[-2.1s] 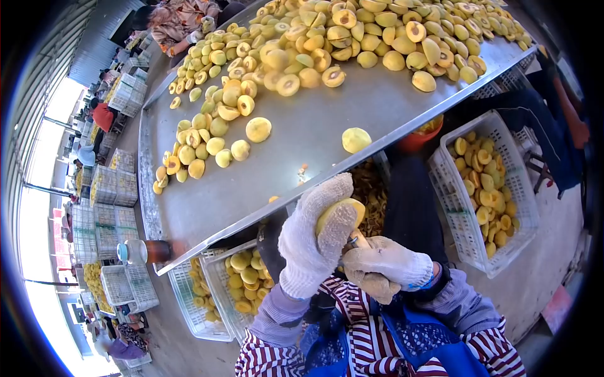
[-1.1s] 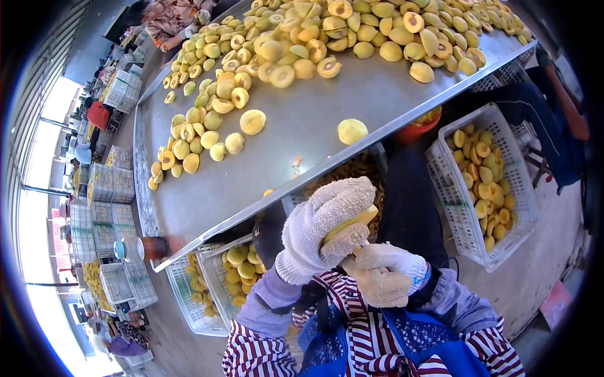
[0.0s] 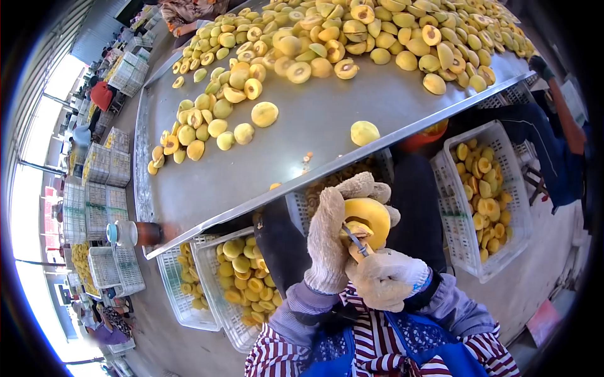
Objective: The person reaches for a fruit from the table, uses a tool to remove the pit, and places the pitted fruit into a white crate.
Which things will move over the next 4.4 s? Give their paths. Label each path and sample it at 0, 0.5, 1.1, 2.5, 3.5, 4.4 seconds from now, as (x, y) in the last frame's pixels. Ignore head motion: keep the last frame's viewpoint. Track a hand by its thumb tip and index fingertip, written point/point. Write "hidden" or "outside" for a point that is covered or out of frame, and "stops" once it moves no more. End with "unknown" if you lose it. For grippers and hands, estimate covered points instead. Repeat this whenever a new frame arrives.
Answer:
pitting knife with wooden handle: (359, 247) (363, 249) (305, 266) (388, 183) (411, 193) (399, 240)
yellow peach half: (364, 222) (228, 266) (205, 289) hidden hidden hidden
yellow peach half: (364, 134) (364, 134) (364, 134) (351, 146) (363, 217) (389, 216)
left hand: (324, 195)/(368, 183) (206, 262)/(220, 246) (246, 291)/(233, 263) (332, 119)/(352, 118) (381, 219)/(367, 190) (391, 215)/(393, 190)
right hand: (360, 256)/(377, 282) (361, 270)/(368, 273) (306, 287)/(316, 290) (377, 197)/(372, 194) (395, 215)/(391, 207) (387, 261)/(388, 272)

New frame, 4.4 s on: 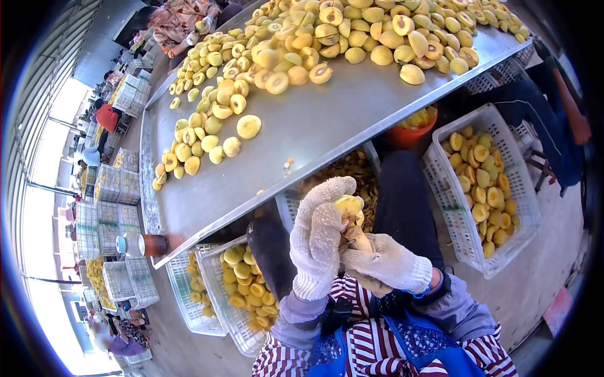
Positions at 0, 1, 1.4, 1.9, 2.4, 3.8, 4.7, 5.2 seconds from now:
pitting knife with wooden handle: (357, 237) (356, 249) (342, 255) (314, 264) (289, 194) (309, 129) (305, 136) (303, 136)
yellow peach half: (347, 213) (354, 226) (340, 218) (236, 245) hidden hidden hidden hidden
left hand: (328, 211)/(338, 186) (326, 235)/(354, 197) (332, 229)/(335, 194) (212, 240)/(220, 228) (208, 234)/(203, 222) (240, 90)/(244, 86) (264, 67)/(272, 68) (262, 96)/(267, 88)
right hand: (342, 258)/(348, 271) (366, 259)/(364, 284) (345, 265)/(344, 285) (310, 287)/(321, 296) (288, 214)/(294, 221) (299, 135)/(304, 132) (296, 142)/(306, 138) (294, 140)/(307, 140)

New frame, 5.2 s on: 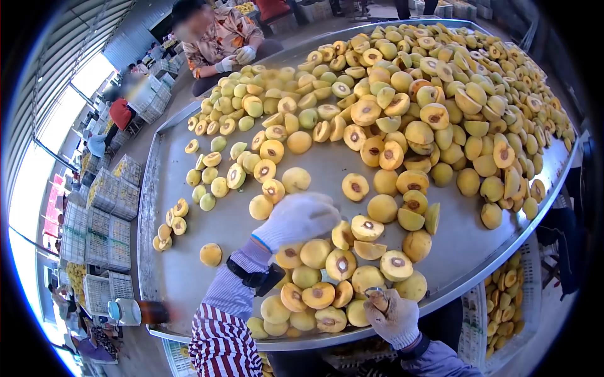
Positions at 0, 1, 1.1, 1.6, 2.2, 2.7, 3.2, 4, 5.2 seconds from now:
pitting knife with wooden handle: (377, 299) (370, 295) (368, 291) (371, 293) (384, 356) outside outside outside outside
yellow peach half: (210, 254) (210, 254) (210, 254) (242, 277) (283, 375) outside outside outside outside
left hand: (333, 225)/(335, 203) (299, 249)/(305, 240) (285, 246)/(290, 236) (251, 278)/(237, 262) (246, 367)/(287, 352) outside outside outside outside
right hand: (366, 303)/(381, 303) (367, 307)/(381, 303) (368, 308)/(381, 303) (369, 307)/(382, 304) (370, 370)/(370, 359) outside outside outside outside

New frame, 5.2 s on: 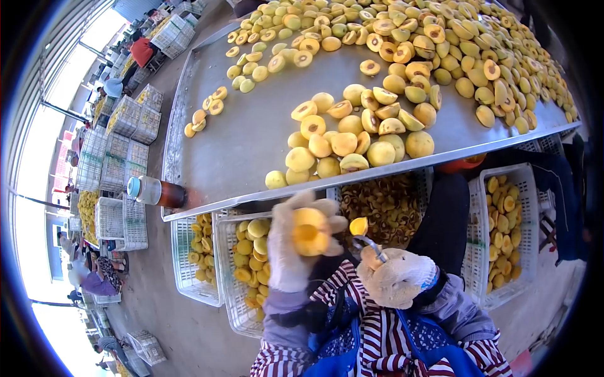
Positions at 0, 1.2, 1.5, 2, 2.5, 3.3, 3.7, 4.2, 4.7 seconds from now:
pitting knife with wooden handle: (372, 253) (355, 225) (359, 231) (374, 234) (370, 232) (368, 248) (368, 246) (380, 241) (362, 236)
yellow peach half: (276, 180) (333, 208) (351, 213) (359, 213) (368, 212) (374, 228) (374, 231) (303, 221) hidden
left hand: (278, 208)/(309, 195) (306, 187)/(336, 177) (330, 194)/(349, 182) (364, 192)/(364, 181) (358, 185)/(366, 186) (372, 211)/(378, 203) (358, 199)/(388, 208) (289, 196)/(302, 196) (309, 152)/(297, 135)
right hand: (375, 276)/(368, 275) (342, 239)/(346, 233) (346, 245)/(350, 239) (357, 252)/(363, 261) (358, 250)/(369, 265) (366, 258)/(387, 282) (370, 260)/(382, 283) (376, 264)/(380, 279) (350, 257)/(349, 251)

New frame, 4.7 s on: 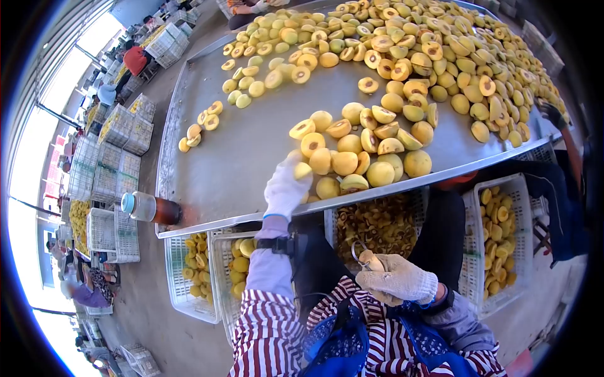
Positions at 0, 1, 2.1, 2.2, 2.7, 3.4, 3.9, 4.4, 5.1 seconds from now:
pitting knife with wooden handle: (367, 258) (384, 235) (385, 247) (389, 248) (397, 244) (396, 262) (392, 257) (377, 258) (367, 239)
yellow peach half: (301, 172) (356, 225) (375, 229) (379, 230) (384, 224) (396, 238) (405, 236) hidden hidden
yellow peach half: (320, 160) (320, 160) (320, 160) (320, 160) (320, 160) (320, 160) (320, 160) (320, 160) (349, 194)
left hand: (310, 173)/(298, 155) (357, 223)/(349, 193) (372, 240)/(362, 208) (379, 247)/(365, 209) (389, 225)/(377, 193) (408, 241)/(405, 216) (380, 210)/(410, 202) (276, 231)/(267, 220) (323, 185)/(330, 174)
right hand: (357, 280)/(354, 272) (368, 251)/(365, 251) (370, 268)/(369, 278) (375, 270)/(373, 280) (384, 263)/(387, 281) (396, 275)/(411, 298) (390, 276)/(390, 294) (370, 280)/(378, 289) (354, 254)/(353, 248)

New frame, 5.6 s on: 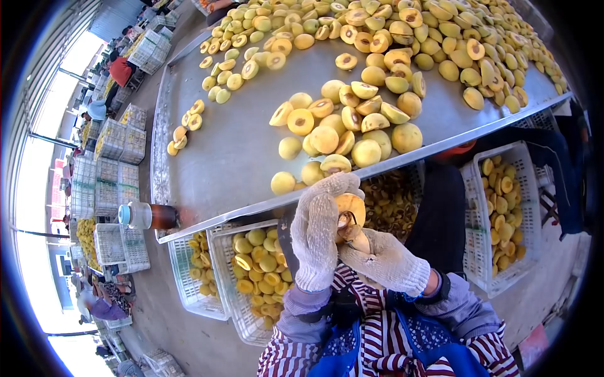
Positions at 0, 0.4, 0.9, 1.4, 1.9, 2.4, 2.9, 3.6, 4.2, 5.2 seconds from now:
pitting knife with wooden handle: (356, 237) (379, 216) (365, 233) (377, 243) (374, 271) (350, 259) (356, 230) (358, 238) (368, 240) (384, 235)
yellow peach half: (347, 213) (343, 223) (355, 216) (383, 214) (378, 227) hidden hidden hidden hidden hidden
yellow peach half: (283, 183) (283, 183) (283, 183) (283, 183) (283, 183) (283, 181) (302, 183) (345, 226) (360, 222) (358, 214)
left hand: (326, 199)/(338, 179) (347, 218)/(342, 190) (321, 206)/(336, 181) (365, 201)/(368, 185) (342, 191)/(384, 199) (287, 185)/(269, 176) (279, 169)/(301, 156) (314, 197)/(359, 187) (356, 205)/(359, 189) (384, 192)/(379, 179)
right hand: (340, 255)/(338, 251) (361, 234)/(357, 230) (352, 250)/(350, 244) (362, 265)/(376, 278) (377, 286)/(379, 300) (341, 279)/(342, 281) (342, 248)/(339, 244) (348, 257)/(349, 250) (356, 263)/(372, 276) (374, 248)/(392, 272)

